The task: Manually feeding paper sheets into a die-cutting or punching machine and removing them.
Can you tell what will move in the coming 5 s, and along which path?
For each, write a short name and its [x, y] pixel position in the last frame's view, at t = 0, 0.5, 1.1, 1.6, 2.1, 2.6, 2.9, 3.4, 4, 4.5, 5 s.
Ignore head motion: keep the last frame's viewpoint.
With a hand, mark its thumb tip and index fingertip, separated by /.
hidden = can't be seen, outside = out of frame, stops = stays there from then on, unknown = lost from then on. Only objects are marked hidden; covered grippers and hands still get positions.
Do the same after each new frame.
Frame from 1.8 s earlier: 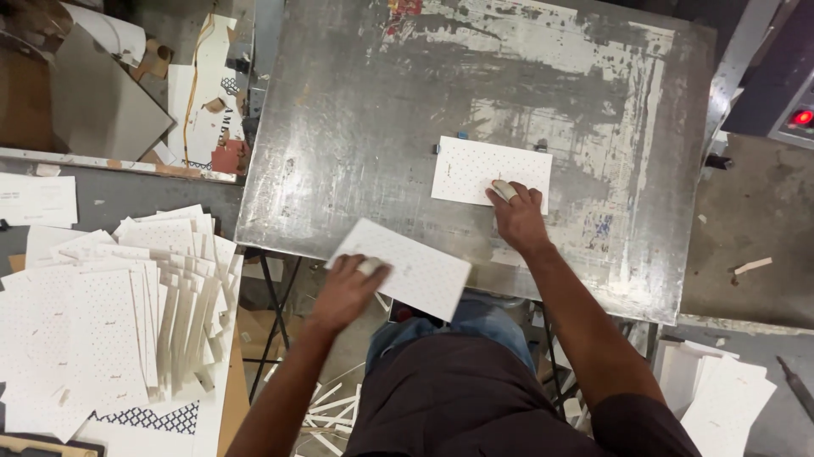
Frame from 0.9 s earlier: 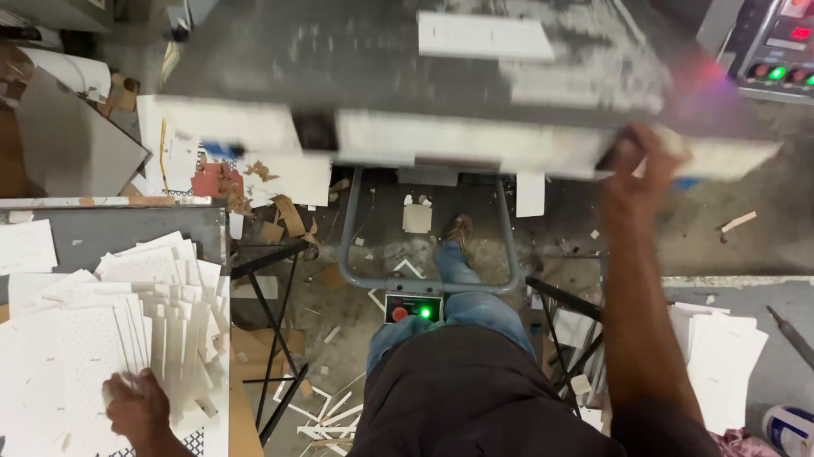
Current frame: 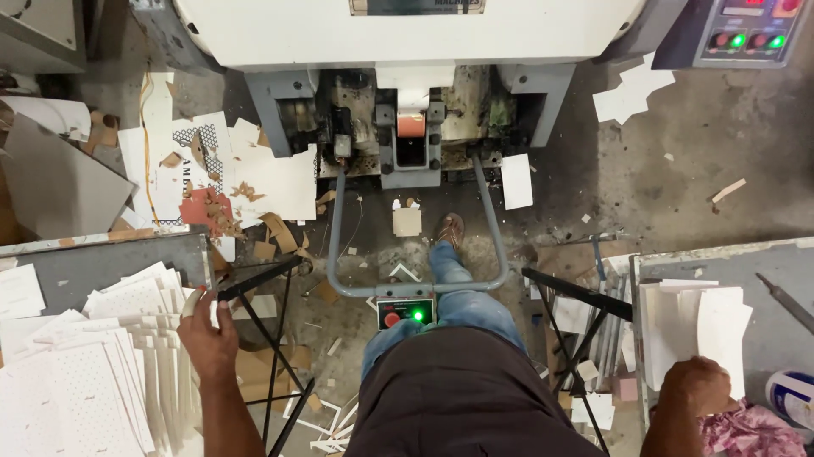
white dotted paper sheet: hidden hidden [434, 170] [383, 267] [94, 322] [77, 396] stops
white dotted paper sheet: [721, 340] [708, 350] [576, 138] [431, 168] [435, 168] [439, 64] hidden hidden hidden [441, 131] [412, 248]
white dotted paper sheet: hidden hidden [699, 341] [699, 341] [699, 341] [699, 341] [699, 341] [725, 327] [677, 245] [590, 97] [428, 173]
left hand: [222, 302]/[212, 291] [300, 250]/[299, 233] [447, 230]/[430, 189] [371, 299]/[382, 273] [96, 384]/[104, 368] [140, 398]/[128, 404] [136, 386]/[114, 387] [211, 297]/[200, 286] [303, 245]/[304, 225] [445, 190]/[433, 149] [395, 289]/[402, 263]
right hand: [692, 365]/[694, 381] [723, 372]/[720, 385] [604, 184]/[604, 175] [450, 199]/[439, 185] [434, 198]/[437, 166] [554, 145]/[557, 128] [645, 276]/[692, 266] [698, 357]/[694, 369] [808, 341]/[808, 353] [622, 146]/[630, 138] [460, 204]/[445, 188]

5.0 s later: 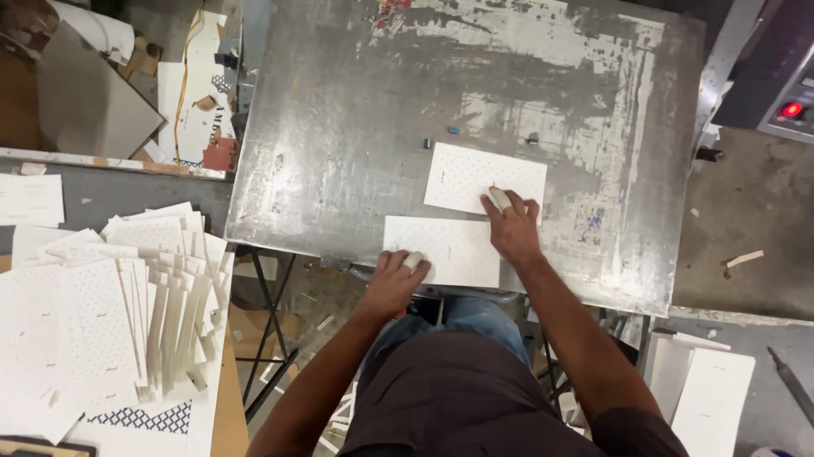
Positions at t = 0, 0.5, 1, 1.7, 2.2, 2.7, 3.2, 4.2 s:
white dotted paper sheet: [443, 251] [271, 244] [90, 343] [103, 332] [103, 332] [103, 332] [103, 332] hidden
white dotted paper sheet: [486, 183] [477, 175] [485, 138] hidden hidden hidden [489, 187] [100, 284]
white dotted paper sheet: [712, 404] [712, 404] [712, 404] [714, 408] [720, 397] outside [616, 156] [478, 179]
left hand: [412, 285]/[426, 262] [234, 267]/[221, 270] [127, 361]/[131, 357] [169, 294]/[155, 286] [224, 260]/[218, 245] [394, 192]/[404, 172] [476, 241]/[472, 196] [91, 344]/[98, 331]
right hand: [497, 216]/[485, 197] [483, 211]/[478, 183] [492, 164]/[501, 134] [659, 391]/[715, 405] [718, 428]/[705, 437] outside [614, 193]/[613, 177] [460, 208]/[469, 175]

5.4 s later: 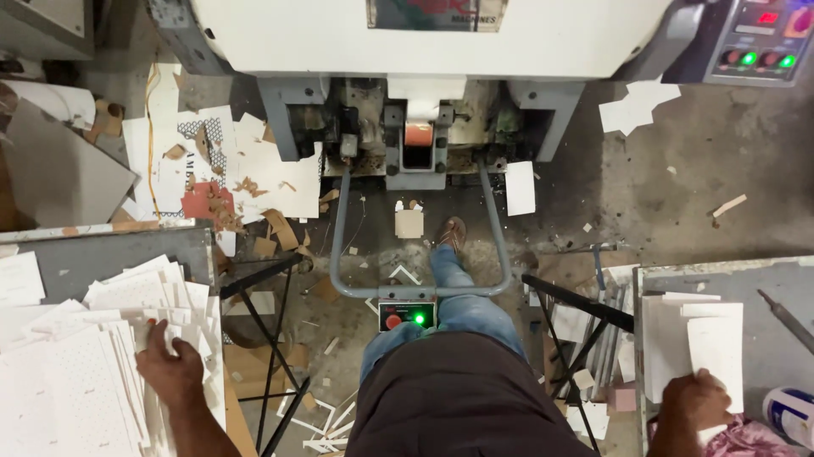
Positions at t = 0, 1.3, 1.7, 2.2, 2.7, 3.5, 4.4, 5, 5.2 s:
white dotted paper sheet: hidden [440, 167] [414, 264] [248, 297] [74, 420] [70, 412] stops
white dotted paper sheet: [716, 358] [597, 152] [446, 187] [430, 183] [424, 153] hidden hidden [437, 202] [420, 257]
white dotted paper sheet: hidden [698, 358] [698, 358] [698, 358] [698, 358] [714, 366] [790, 351] [552, 152] [467, 191]
left hand: [172, 343]/[167, 324] [448, 223]/[434, 183] [402, 310]/[407, 273] [227, 339]/[229, 309] [134, 440]/[119, 422] [154, 356]/[148, 339] [309, 234]/[317, 211] [445, 264]/[429, 220] [414, 307]/[413, 271]
right hand: [690, 375]/[692, 386] [615, 188]/[615, 176] [462, 216]/[448, 198] [445, 212]/[434, 188] [443, 168]/[445, 140] [680, 376]/[698, 386] [787, 381]/[789, 385] [565, 176]/[563, 171] [476, 209]/[467, 197]

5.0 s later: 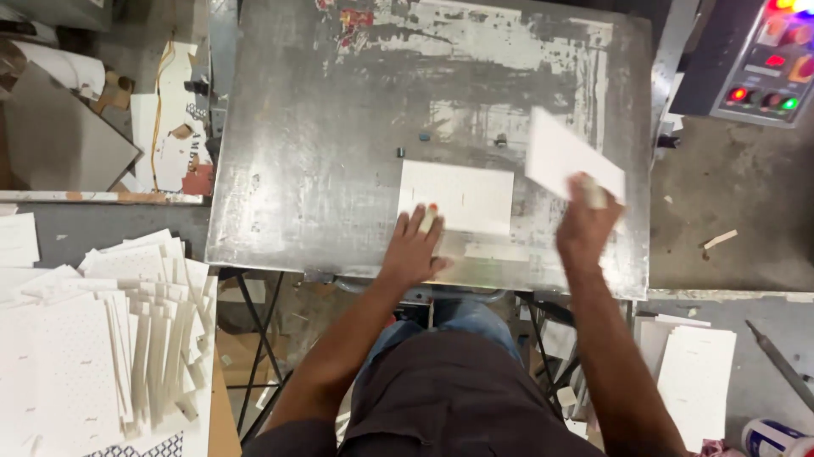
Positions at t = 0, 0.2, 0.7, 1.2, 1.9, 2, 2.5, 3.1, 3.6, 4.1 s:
white dotted paper sheet: [455, 197] [433, 249] [258, 272] [53, 387] [51, 376] stops
white dotted paper sheet: [572, 159] [484, 190] [449, 176] [440, 159] hidden hidden hidden [480, 42] [428, 226] [361, 283]
white dotted paper sheet: [694, 385] [694, 385] [694, 385] [694, 385] [694, 385] [693, 386] [694, 374] outside [455, 187] [425, 184]
left hand: [450, 262]/[438, 218] [415, 301]/[417, 266] [253, 304]/[260, 286] [102, 413]/[95, 399] [144, 333]/[133, 318] [161, 320]/[152, 302] [233, 277]/[233, 255] [419, 185]/[436, 160] [437, 281]/[429, 235] [337, 297]/[351, 277]
right hand: [577, 187]/[575, 183] [486, 211]/[478, 199] [455, 205]/[444, 189] [437, 186]/[444, 159] [637, 373]/[683, 385] [655, 393]/[670, 403] [687, 398]/[693, 406] [775, 295]/[782, 279] [477, 209]/[463, 189] [453, 211]/[442, 190]

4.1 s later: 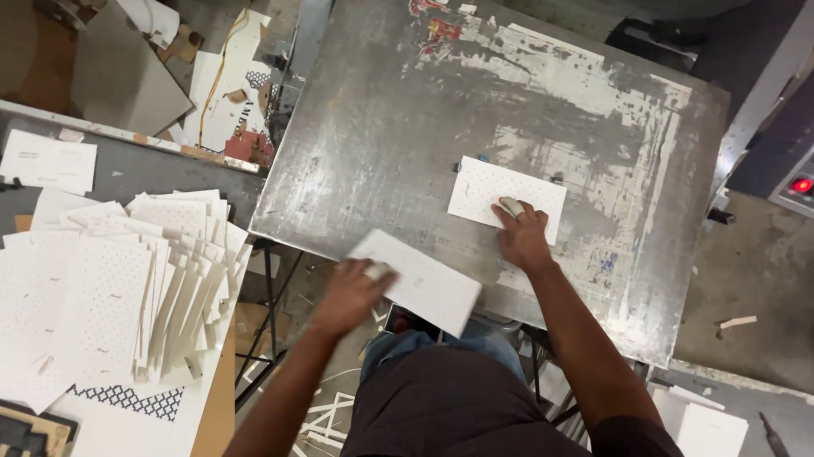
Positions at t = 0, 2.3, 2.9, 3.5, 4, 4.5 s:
white dotted paper sheet: [413, 282] [121, 308] [121, 308] [121, 308] hidden hidden
white dotted paper sheet: [506, 201] hidden [562, 220] [417, 276] [104, 278] [112, 292]
white dotted paper sheet: [710, 434] outside [616, 183] [511, 190] [506, 194] [556, 98]
left hand: [374, 287]/[391, 272] [454, 209]/[469, 192] [519, 260]/[521, 213] [385, 284]/[402, 268] [109, 321]/[112, 306] [148, 316]/[132, 308]
right hand: [502, 230]/[496, 207] [781, 415]/[783, 401] [614, 229]/[609, 206] [517, 226]/[509, 207] [492, 221]/[511, 192] [591, 146]/[615, 119]

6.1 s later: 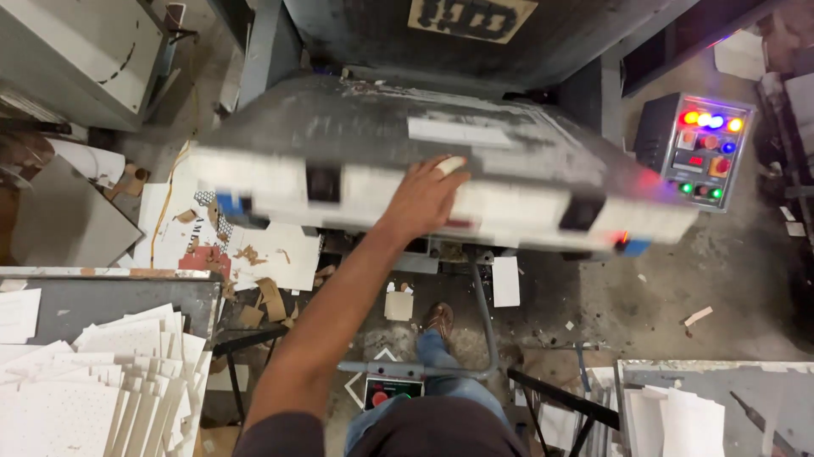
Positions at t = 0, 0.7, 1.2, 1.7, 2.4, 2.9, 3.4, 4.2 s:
white dotted paper sheet: [458, 132] [425, 316] [278, 339] outside stops
white dotted paper sheet: hidden [452, 260] [442, 259] [440, 241] hidden hidden hidden [421, 327]
white dotted paper sheet: [693, 425] [693, 425] [693, 425] [693, 425] [693, 425] [732, 423] [777, 420] [439, 267]
left hand: [448, 199]/[464, 178] [422, 362]/[425, 321] [245, 365]/[261, 337] outside [188, 411]/[175, 394] [284, 370]/[289, 351] [398, 251]/[408, 234] [416, 371]/[417, 338]
right hand: [772, 427]/[782, 424] [470, 287]/[458, 272] [450, 292]/[442, 270] [434, 257]/[442, 230] [611, 379]/[648, 362] unknown

